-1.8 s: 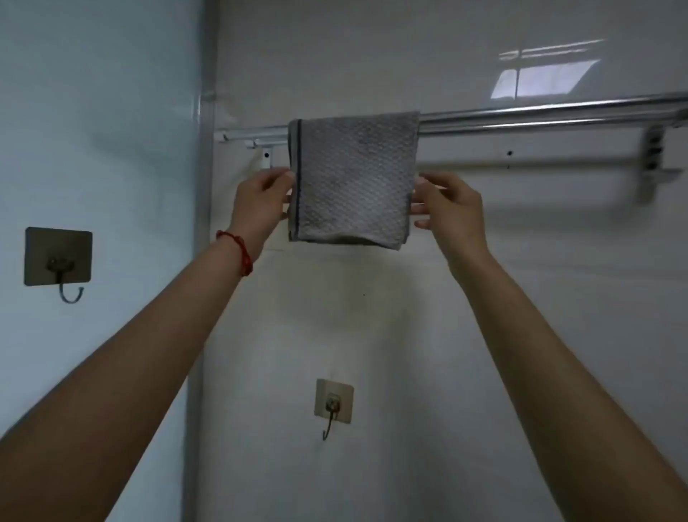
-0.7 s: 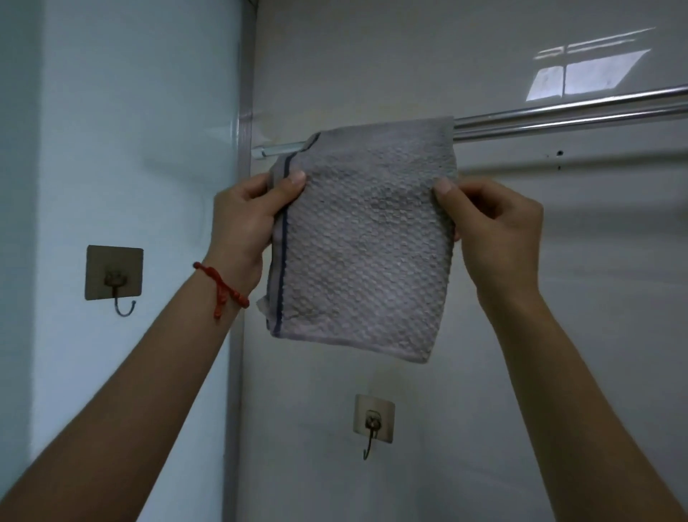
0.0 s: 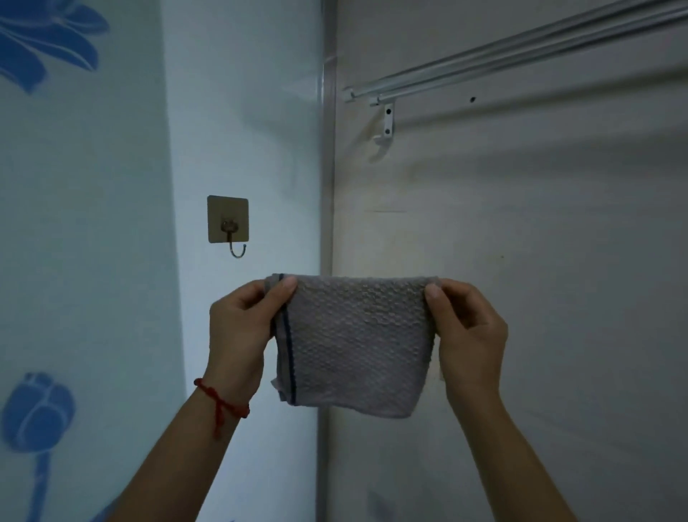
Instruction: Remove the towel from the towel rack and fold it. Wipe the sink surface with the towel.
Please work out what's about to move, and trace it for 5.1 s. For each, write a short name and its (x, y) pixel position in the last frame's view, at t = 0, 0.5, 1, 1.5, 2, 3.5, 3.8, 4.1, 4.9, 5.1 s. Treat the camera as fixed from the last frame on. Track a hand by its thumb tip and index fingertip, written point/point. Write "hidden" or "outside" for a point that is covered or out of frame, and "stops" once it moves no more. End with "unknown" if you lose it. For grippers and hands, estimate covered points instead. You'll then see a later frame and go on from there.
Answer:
gray towel with a dark stripe: (355, 342) (331, 434) (321, 516) outside outside outside outside hidden hidden hidden
left hand: (294, 278)/(300, 279) (297, 393)/(282, 359) (292, 504)/(298, 456) outside outside outside outside outside unknown
right hand: (426, 286)/(426, 284) (373, 386)/(381, 358) (358, 511)/(348, 472) (345, 504)/(347, 486) (324, 506)/(338, 495) outside outside unknown

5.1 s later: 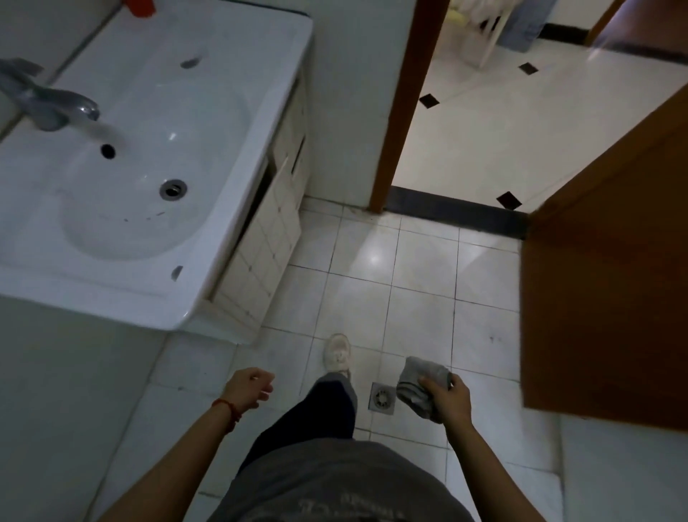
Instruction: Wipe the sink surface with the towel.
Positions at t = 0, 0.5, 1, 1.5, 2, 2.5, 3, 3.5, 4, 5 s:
gray towel with a dark stripe: (420, 387) (419, 239) (316, 139) (177, 191) (165, 263) (176, 253) (181, 239) (68, 173) (41, 213) outside
left hand: (271, 375)/(273, 383) (303, 214)/(306, 219) (264, 250)/(266, 249) (168, 286)/(156, 310) (166, 283)/(149, 319) (166, 283)/(141, 318) (170, 284)/(141, 319) (69, 243)/(63, 271) (58, 251)/(41, 278) (52, 254)/(40, 278)
right hand: (419, 380)/(431, 374) (416, 231)/(425, 228) (314, 139)/(317, 136) (174, 192)/(162, 179) (176, 253)/(153, 270) (180, 240)/(169, 253) (186, 227)/(181, 240) (64, 173)/(57, 172) (79, 215)/(42, 211) (2, 213)/outside

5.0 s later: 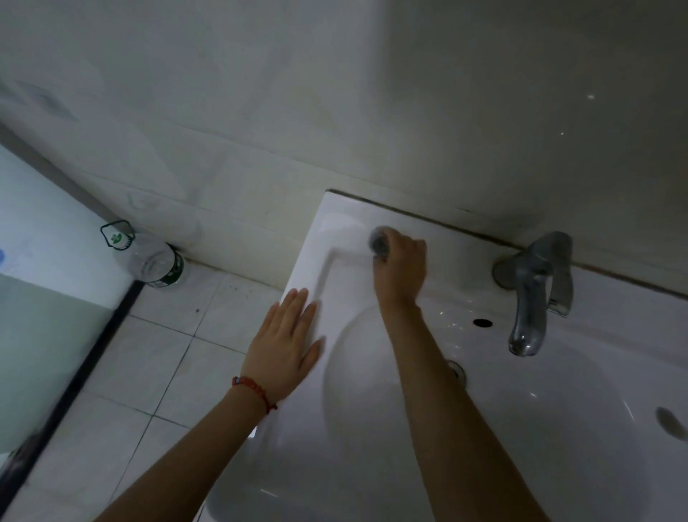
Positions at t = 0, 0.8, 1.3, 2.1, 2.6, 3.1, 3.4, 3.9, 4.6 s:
gray towel with a dark stripe: (382, 242) (410, 283) (372, 330) (393, 335) (387, 362) (379, 398) (403, 367) (409, 398) (358, 392)
right hand: (378, 261)/(383, 236) (405, 291)/(420, 271) (367, 345)/(374, 326) (394, 349)/(399, 328) (388, 377)/(381, 356) (380, 415)/(372, 390) (404, 383)/(401, 361) (408, 407)/(409, 386) (374, 389)/(357, 374)

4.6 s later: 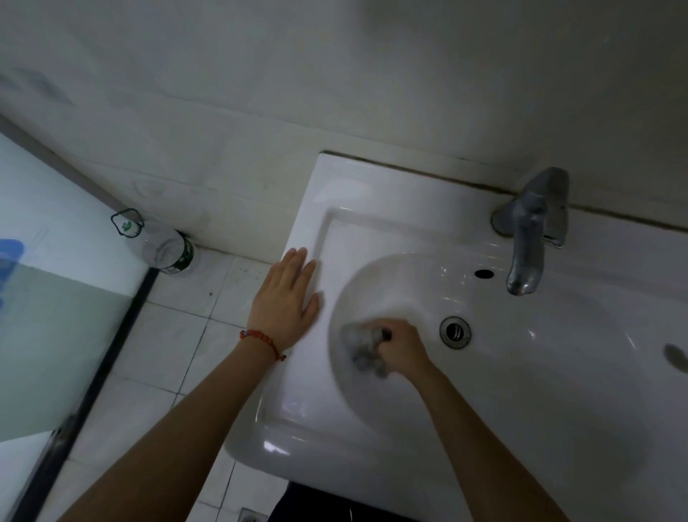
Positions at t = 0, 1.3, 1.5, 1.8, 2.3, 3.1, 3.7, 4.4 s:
gray towel with a dark stripe: (363, 346) outside outside outside outside outside outside (661, 375)
left hand: (315, 292)/(308, 267) (504, 446)/(487, 422) (584, 482)/(555, 452) outside/(678, 510) outside outside/(687, 454) outside/(682, 454) outside/(674, 455)
right hand: (378, 342)/(362, 329) outside outside outside outside outside outside (671, 404)/(669, 372)

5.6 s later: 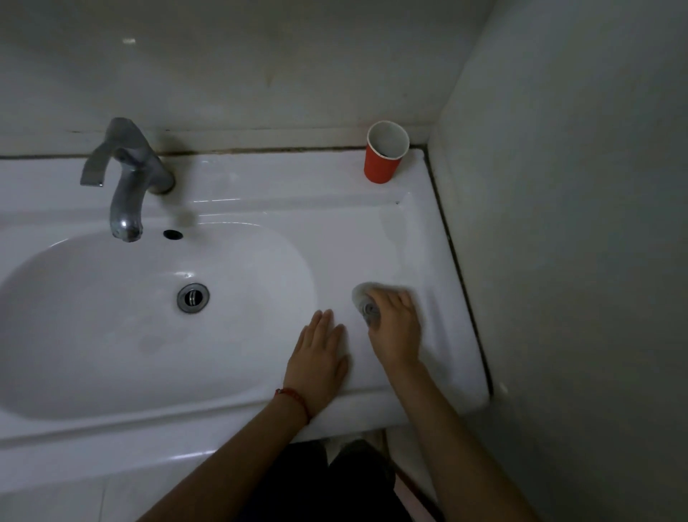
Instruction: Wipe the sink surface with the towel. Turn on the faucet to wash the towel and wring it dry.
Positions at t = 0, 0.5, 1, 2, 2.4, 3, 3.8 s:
gray towel with a dark stripe: (368, 303) (356, 340) (211, 323) (175, 278) (173, 278) (142, 270) (146, 274)
chrome faucet lever: (102, 155) (102, 155) (102, 155) (119, 151) (122, 146) (130, 152) (130, 152)
left hand: (344, 359)/(333, 341) (283, 403)/(280, 382) (96, 307)/(105, 293) (103, 159)/(103, 171) (100, 145)/(100, 159) (140, 257)/(137, 267) (113, 266)/(118, 259)
right hand: (372, 323)/(370, 296) (358, 350)/(355, 326) (206, 316)/(209, 316) (170, 270)/(174, 264) (169, 270)/(173, 264) (146, 263)/(137, 260) (156, 250)/(156, 256)

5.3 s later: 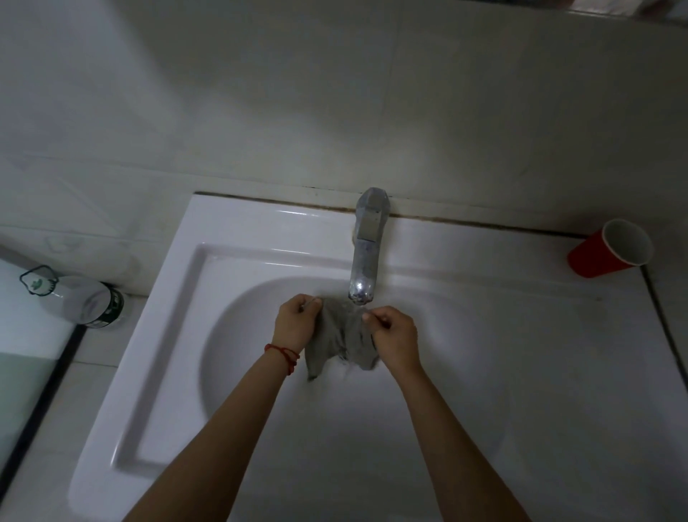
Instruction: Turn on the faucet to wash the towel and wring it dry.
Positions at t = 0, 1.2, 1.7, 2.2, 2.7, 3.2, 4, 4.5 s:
gray towel with a dark stripe: (340, 336) (333, 331) (349, 349) (347, 329) (351, 351) (353, 349) (351, 343) (345, 342)
left hand: (317, 296)/(320, 308) (314, 318)/(299, 313) (352, 341)/(353, 330) (337, 316)/(332, 325) (354, 311)/(371, 332) (347, 324)/(361, 329) (333, 319)/(321, 340) unknown
right hand: (367, 313)/(364, 318) (365, 326)/(359, 311) (368, 335)/(360, 310) (356, 317)/(354, 327) (362, 302)/(359, 323) (371, 305)/(364, 332) (357, 310)/(355, 306) (357, 302)/(356, 318)

